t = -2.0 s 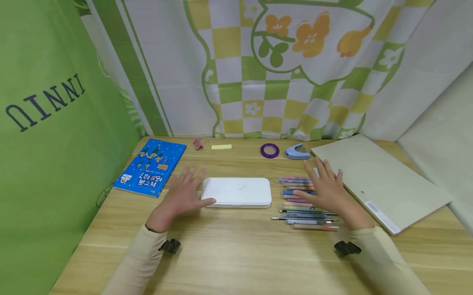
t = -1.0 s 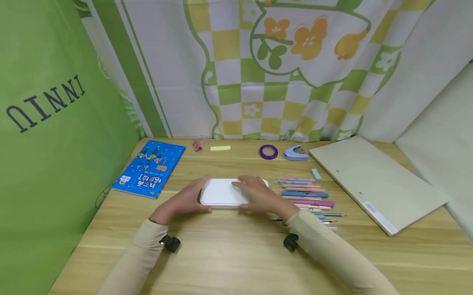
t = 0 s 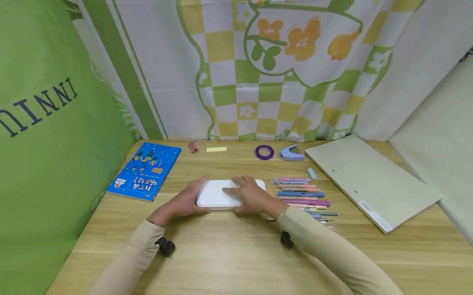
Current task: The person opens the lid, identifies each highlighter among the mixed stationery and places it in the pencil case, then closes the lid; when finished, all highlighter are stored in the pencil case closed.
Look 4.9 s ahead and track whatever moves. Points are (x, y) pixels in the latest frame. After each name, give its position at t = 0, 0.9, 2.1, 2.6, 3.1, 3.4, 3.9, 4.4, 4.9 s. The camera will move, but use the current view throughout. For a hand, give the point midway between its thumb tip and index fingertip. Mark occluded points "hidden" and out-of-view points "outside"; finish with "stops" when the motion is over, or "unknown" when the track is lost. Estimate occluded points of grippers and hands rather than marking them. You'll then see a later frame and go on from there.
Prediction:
white pencil case: (231, 194) (230, 194) (232, 184) stops
pink highlighter: (291, 179) (291, 179) (291, 179) (291, 179) (291, 179) (290, 179) (289, 175) (254, 184) (236, 192)
right hand: (231, 198) (235, 193) (267, 156) (290, 166) (292, 175) (291, 176) (289, 174) (255, 182) (235, 190)

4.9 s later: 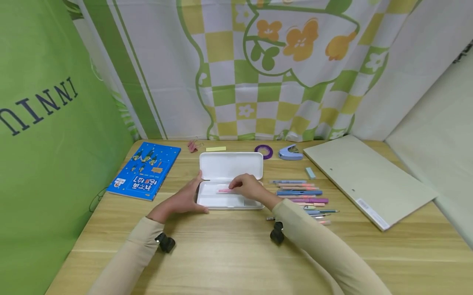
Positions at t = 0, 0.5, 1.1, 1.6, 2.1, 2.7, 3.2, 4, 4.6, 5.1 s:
blue highlighter: (289, 182) (289, 182) (289, 182) (288, 181) (287, 182) (281, 176) (238, 184) (238, 190) stops
right hand: (234, 189) (238, 187) (291, 172) (293, 178) (292, 181) (283, 174) (246, 182) (244, 187) (274, 171) (296, 179)

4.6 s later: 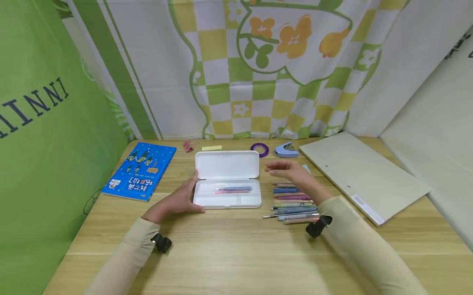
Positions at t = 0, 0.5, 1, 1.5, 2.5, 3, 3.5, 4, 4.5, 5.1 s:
orange highlighter: (291, 184) (291, 184) (292, 182) (288, 174) (236, 183) stops
right hand: (270, 169) (292, 176) (291, 181) (289, 174) (236, 183) (238, 182) (253, 174) (287, 173) (297, 181) (296, 184)

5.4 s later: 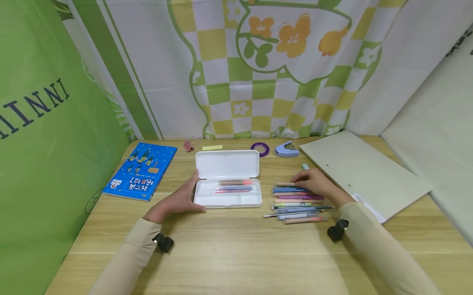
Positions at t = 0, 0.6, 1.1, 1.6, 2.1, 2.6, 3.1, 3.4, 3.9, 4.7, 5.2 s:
orange highlighter: (294, 184) (247, 183) (237, 184) stops
orange highlighter: (293, 194) (293, 194) (293, 194) (293, 194) (293, 194) (293, 194) (293, 194) (293, 194) (293, 194) (238, 189) (234, 190)
right hand: (295, 182) (254, 181) (238, 181) (239, 180) (259, 174) (296, 181) (298, 190) (296, 191) (295, 191) (244, 187) (239, 186)

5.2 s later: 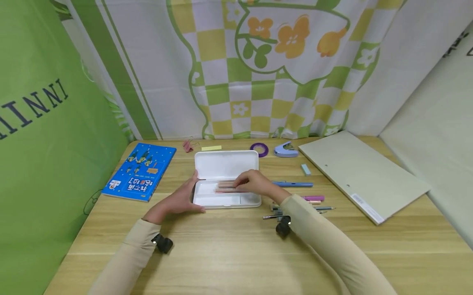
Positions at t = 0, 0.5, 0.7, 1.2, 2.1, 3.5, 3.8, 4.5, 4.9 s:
yellow highlighter: (292, 205) (292, 205) (292, 205) (292, 205) (291, 202) (220, 201) stops
peach pink pen: (297, 202) (297, 202) (297, 202) (297, 202) (294, 194) stops
right hand: (239, 187) (267, 179) (282, 187) (296, 203) (293, 201) (225, 199) (224, 201) (269, 199) (299, 219)

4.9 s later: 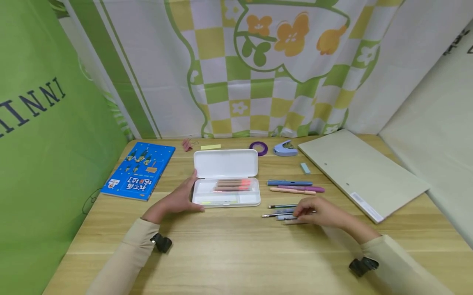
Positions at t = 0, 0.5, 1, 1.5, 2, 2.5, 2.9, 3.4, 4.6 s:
orange highlighter: (303, 221) (304, 222) (295, 215) (247, 202) (218, 195) stops
blue highlighter: (294, 211) (294, 211) (294, 211) (294, 211) (294, 211) (294, 211) (294, 211) (294, 211) (265, 194)
right hand: (298, 218) (297, 222) (288, 213) (244, 200) (214, 193) (222, 190) (251, 188) (290, 203) (266, 192)

